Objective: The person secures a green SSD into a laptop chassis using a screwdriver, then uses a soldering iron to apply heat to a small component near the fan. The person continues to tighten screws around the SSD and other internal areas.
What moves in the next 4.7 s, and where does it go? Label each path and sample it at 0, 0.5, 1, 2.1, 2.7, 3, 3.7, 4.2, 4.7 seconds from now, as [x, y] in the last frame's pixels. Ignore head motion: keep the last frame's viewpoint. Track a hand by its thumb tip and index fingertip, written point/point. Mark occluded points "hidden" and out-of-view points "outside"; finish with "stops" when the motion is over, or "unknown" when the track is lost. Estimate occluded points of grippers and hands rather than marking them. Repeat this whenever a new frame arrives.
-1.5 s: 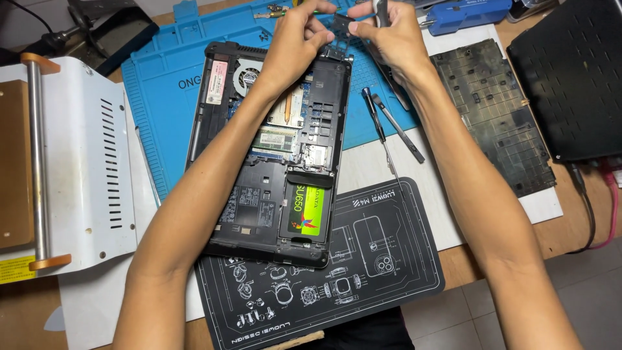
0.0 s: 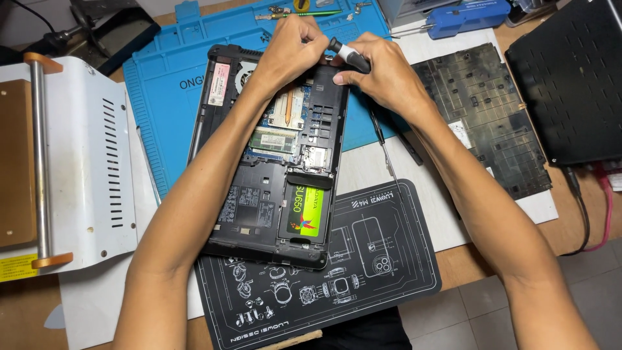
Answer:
white and black screwdriver: [350, 56] [341, 18] [264, 13] [401, 29] [404, 142] [408, 145] [456, 122] [449, 107] [453, 107]
thin black screwdriver with blue cap: [377, 127] [377, 127] [377, 127] [377, 127] [377, 127] [380, 139] [402, 68] [410, 56] [431, 48]
left hand: [320, 44]/[308, 60] outside/[217, 6] [230, 29]/[231, 34] [238, 33]/[233, 30] [295, 55]/[294, 50] [364, 118]/[357, 118] [412, 117]/[409, 118] [415, 99]/[404, 106] [417, 85]/[413, 95]
right hand: [332, 81]/[337, 64] [331, 28]/[336, 33] [265, 1]/outside outside [385, 166]/[405, 164] [400, 162]/[408, 171] [409, 129]/[414, 106] [412, 111]/[416, 105] [418, 101]/[419, 109]

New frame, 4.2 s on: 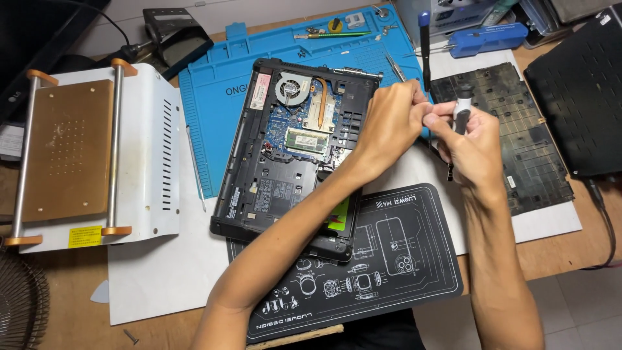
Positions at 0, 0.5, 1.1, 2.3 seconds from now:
white and black screwdriver: [462, 113] [464, 110] [467, 114] [343, 30]
thin black screwdriver with blue cap: [426, 68] [444, 59] [430, 78] [379, 94]
left hand: [430, 104]/[420, 111] [432, 90]/[428, 98] [389, 50]/[383, 58] [314, 58]/[312, 60]
right hand: [427, 116]/[431, 112] [433, 105]/[434, 113] [440, 113]/[437, 114] [377, 9]/[393, 0]

